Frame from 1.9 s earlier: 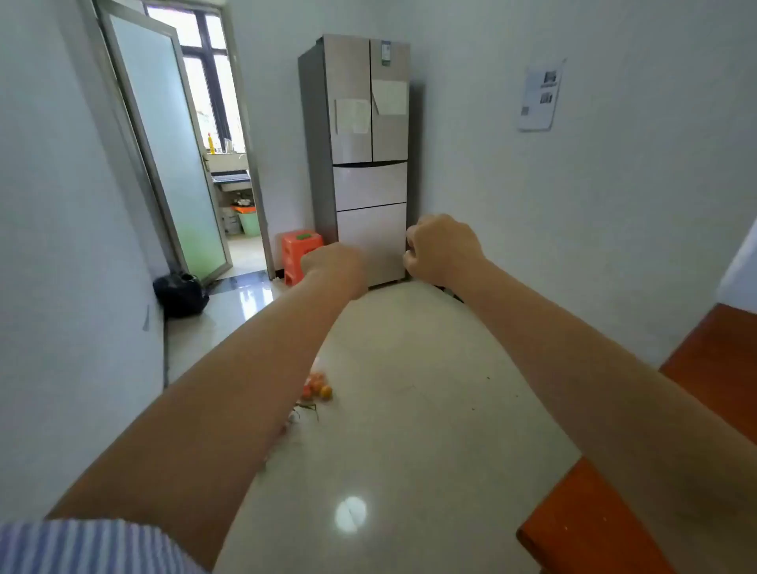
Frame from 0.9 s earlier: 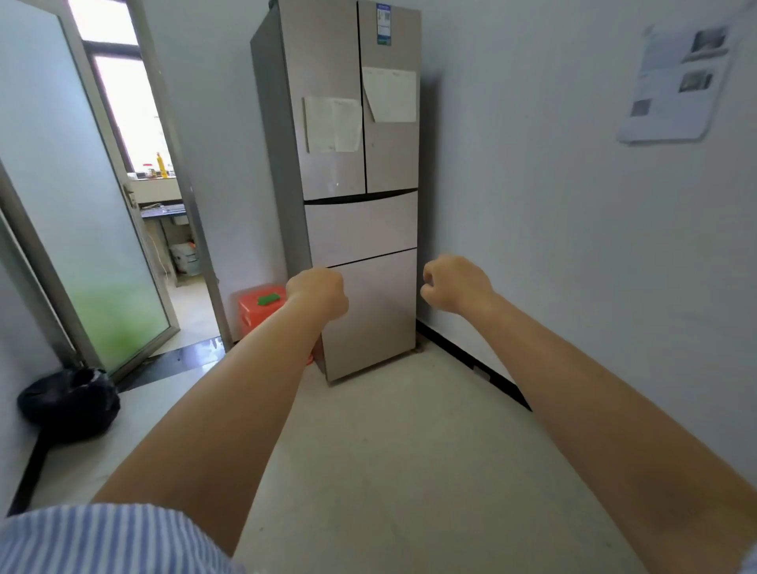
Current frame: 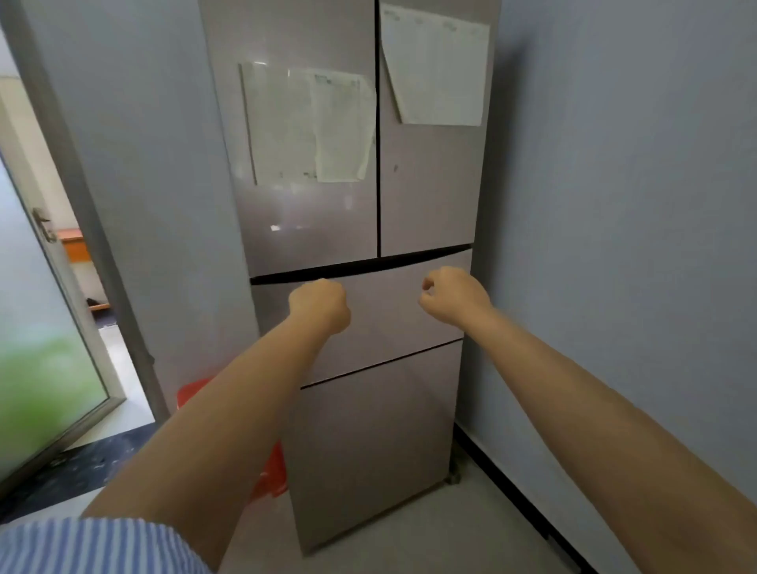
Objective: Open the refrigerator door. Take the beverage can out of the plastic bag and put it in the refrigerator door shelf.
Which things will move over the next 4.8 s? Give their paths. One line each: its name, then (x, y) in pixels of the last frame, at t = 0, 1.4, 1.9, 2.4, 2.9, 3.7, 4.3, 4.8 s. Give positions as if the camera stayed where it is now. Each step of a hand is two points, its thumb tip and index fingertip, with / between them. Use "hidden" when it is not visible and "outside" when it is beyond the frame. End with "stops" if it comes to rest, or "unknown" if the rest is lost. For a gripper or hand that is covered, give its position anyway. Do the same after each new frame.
left upper refrigerator door: (302, 118) (322, 162) (317, 142) (239, 67) (222, 117) hidden hidden hidden
right upper refrigerator door: (433, 118) (448, 160) (540, 156) (533, 112) hidden hidden hidden hidden
left hand: (335, 302)/(330, 304) (348, 265)/(361, 263) (378, 302)/(359, 301) (289, 278)/(261, 235) (133, 382)/(105, 362) unknown
right hand: (429, 290)/(431, 290) (432, 249)/(423, 259) (468, 280)/(457, 279) (394, 243)/(380, 236) (229, 292)/(214, 260) unknown

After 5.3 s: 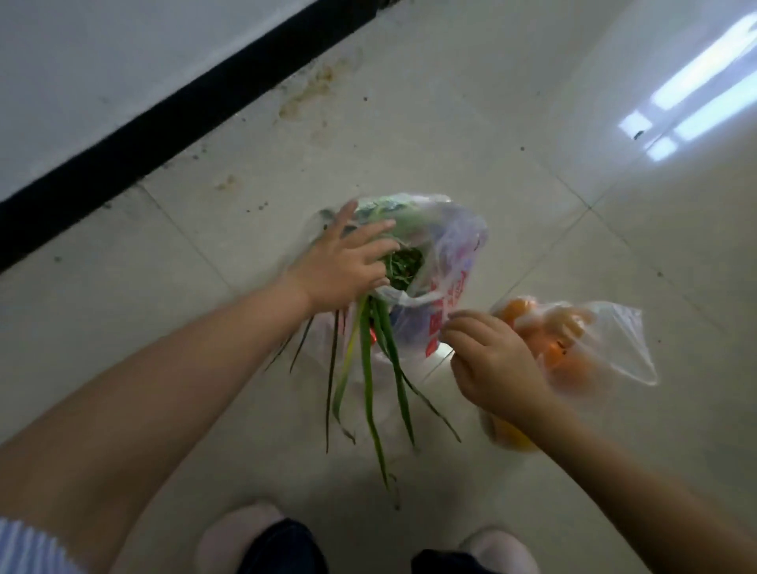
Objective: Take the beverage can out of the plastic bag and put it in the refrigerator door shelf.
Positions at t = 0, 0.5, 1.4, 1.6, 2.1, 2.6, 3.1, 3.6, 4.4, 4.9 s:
clear plastic bag with red print: (408, 266) (398, 267) (386, 279) (381, 288) (383, 269) stops
red cola can: hidden (365, 335) (365, 335) (365, 335) (365, 333) (363, 327) (370, 324) (402, 346) (390, 372) hidden
blue cola can: (408, 322) (408, 322) (408, 322) (408, 322) (406, 348) (427, 349) (435, 369) (457, 368) (469, 388) hidden
left hand: (370, 288)/(344, 289) (330, 252)/(329, 256) (351, 320)/(363, 306) (349, 319)/(357, 318) (325, 355)/(339, 347) (364, 327)/(368, 299) (343, 340)/(358, 322) (403, 370)/(387, 315) (395, 393)/(386, 335) unknown
right hand: (456, 343)/(439, 341) (431, 365)/(407, 338) (434, 402)/(417, 393) (407, 425)/(390, 415) (409, 400)/(390, 376) (418, 368)/(419, 379) (434, 405)/(441, 358) (451, 385)/(463, 341) (444, 402)/(461, 345) unknown

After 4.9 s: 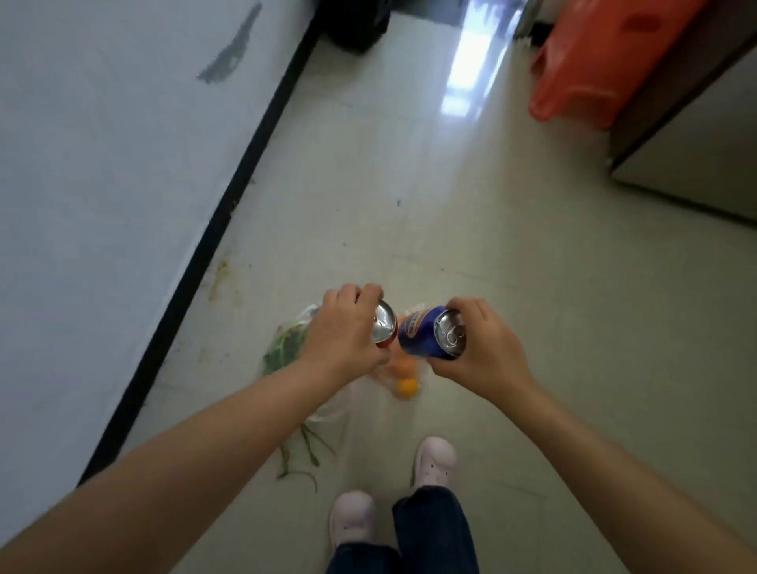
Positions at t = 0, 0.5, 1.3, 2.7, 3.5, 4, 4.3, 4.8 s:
blue cola can: (431, 333) hidden hidden outside hidden hidden hidden hidden

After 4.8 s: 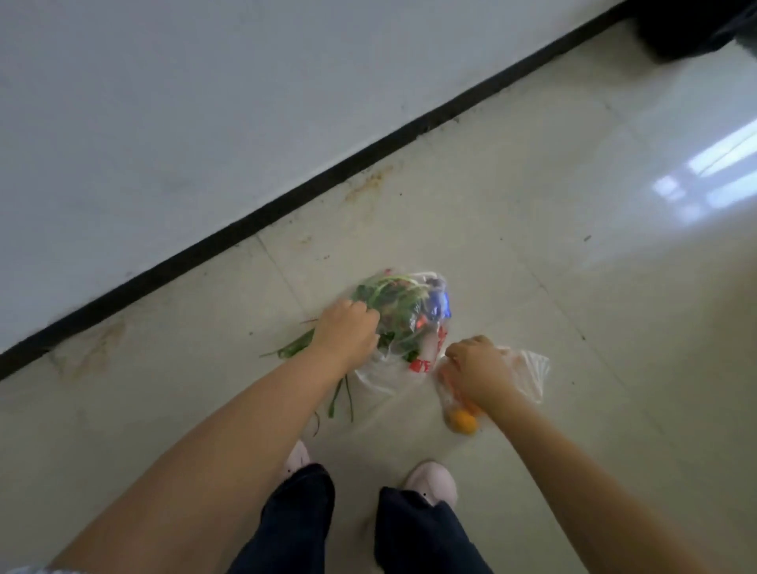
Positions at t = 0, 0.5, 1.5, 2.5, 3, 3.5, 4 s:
red cola can: hidden (418, 327) (409, 335) (411, 344) (392, 308) (400, 300) (399, 299)
blue cola can: (439, 304) (439, 304) (439, 304) (439, 304) (439, 304) (441, 308) (430, 345)
left hand: (378, 328)/(366, 316) (392, 347)/(396, 347) (357, 328)/(372, 330) (403, 360)/(413, 324) (395, 320)/(399, 291) (402, 311)/(402, 283) (402, 311)/(402, 282)
right hand: (447, 354)/(446, 356) (437, 350)/(434, 336) (416, 336)/(415, 333) (402, 362)/(423, 334) (451, 313)/(460, 303) (435, 324)/(446, 316) (430, 344)/(440, 347)

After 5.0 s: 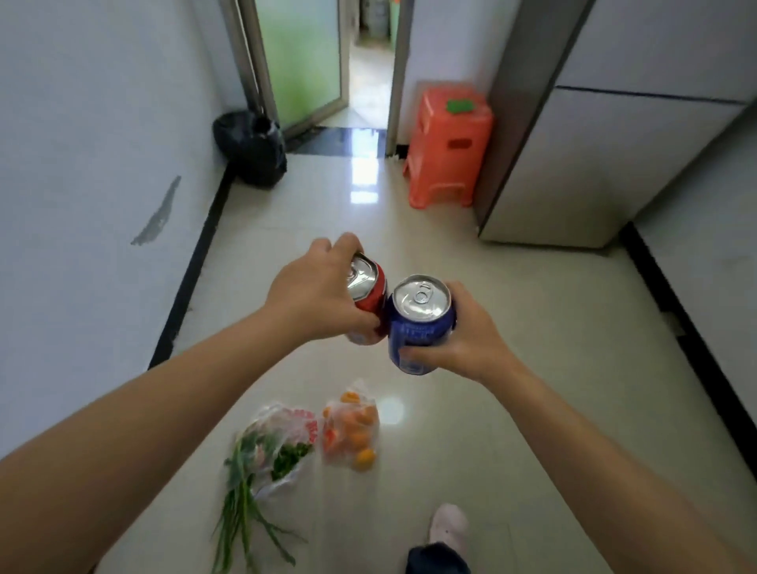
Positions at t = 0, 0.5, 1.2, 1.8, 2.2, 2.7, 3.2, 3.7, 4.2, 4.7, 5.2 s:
red cola can: (364, 298) outside outside outside outside outside outside hidden hidden hidden hidden
blue cola can: (420, 323) outside outside outside outside outside outside hidden hidden hidden hidden
left hand: (382, 320)/(363, 251) outside outside outside outside outside outside outside (515, 405)/(483, 401) (222, 487)/(220, 486) (138, 516)/(146, 518)
right hand: (397, 360)/(417, 297) outside outside outside outside outside outside outside (538, 303)/(498, 299) (304, 396)/(302, 398) (259, 472)/(267, 473)

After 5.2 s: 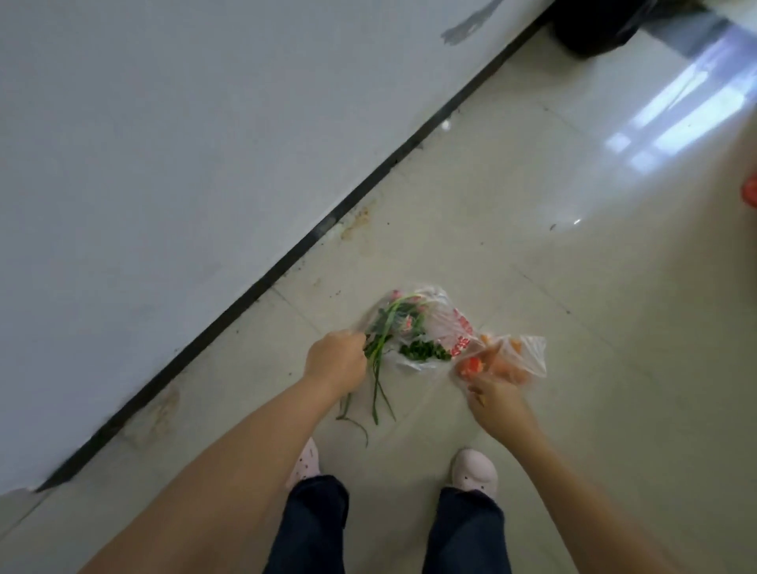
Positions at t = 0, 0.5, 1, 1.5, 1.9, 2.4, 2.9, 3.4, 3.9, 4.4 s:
bunch of green onions: (376, 349) (376, 349) (376, 349) (374, 342) (439, 378) stops
red cola can: hidden hidden hidden hidden (384, 332) (394, 333) (392, 326) (393, 333) (393, 344) (396, 347)
red cola can: hidden hidden hidden hidden (393, 317) (399, 322) (401, 311) (398, 315) (405, 334) (421, 347)
left hand: (356, 343)/(354, 346) (365, 341)/(362, 334) (372, 323)/(370, 323) (363, 308)/(364, 317) (369, 304)/(371, 311) (382, 329)/(394, 317) (371, 332)/(376, 313) (380, 337)/(387, 315) (391, 355)/(403, 329) (397, 358)/(400, 334)
right hand: (470, 394)/(468, 397) (420, 368)/(421, 360) (421, 338)/(419, 335) (385, 335)/(369, 318) (434, 363)/(437, 362) (411, 335)/(411, 330) (402, 311)/(404, 299) (401, 322)/(391, 297) (406, 341)/(405, 316) (426, 346)/(433, 326)

